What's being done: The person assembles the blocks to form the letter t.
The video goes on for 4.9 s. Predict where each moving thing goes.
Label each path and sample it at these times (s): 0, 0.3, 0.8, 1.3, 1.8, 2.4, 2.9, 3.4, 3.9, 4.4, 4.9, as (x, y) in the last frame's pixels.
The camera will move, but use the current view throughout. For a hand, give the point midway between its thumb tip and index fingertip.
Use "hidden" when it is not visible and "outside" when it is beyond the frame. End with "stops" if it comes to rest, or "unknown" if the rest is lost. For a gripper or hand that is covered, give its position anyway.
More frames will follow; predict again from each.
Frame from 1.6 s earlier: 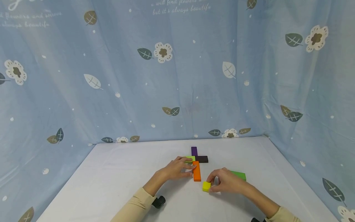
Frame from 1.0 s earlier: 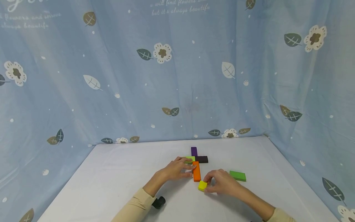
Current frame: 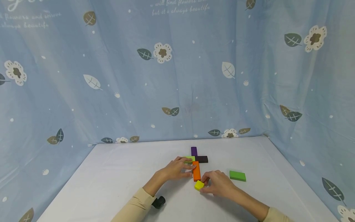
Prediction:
right hand: (199, 190) (199, 190) (199, 190) (198, 190) (198, 189) (200, 186) (207, 180) (215, 175) (223, 174) (230, 172) (236, 173)

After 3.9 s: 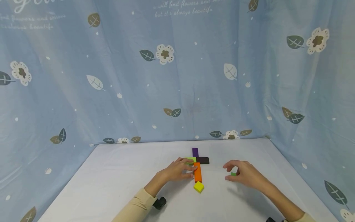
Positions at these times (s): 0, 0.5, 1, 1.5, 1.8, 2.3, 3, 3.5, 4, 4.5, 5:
right hand: (224, 175) (232, 173) (237, 175) (242, 179) (242, 181) (242, 181) (243, 182) (243, 182) (238, 180) (234, 179) (230, 178)

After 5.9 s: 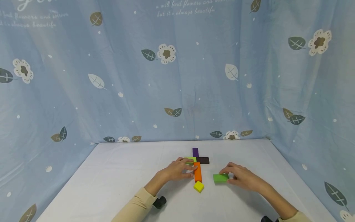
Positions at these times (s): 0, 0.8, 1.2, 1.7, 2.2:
green rectangular block: (221, 178) (214, 184) (211, 184) stops
right hand: (223, 181) (215, 186) stops

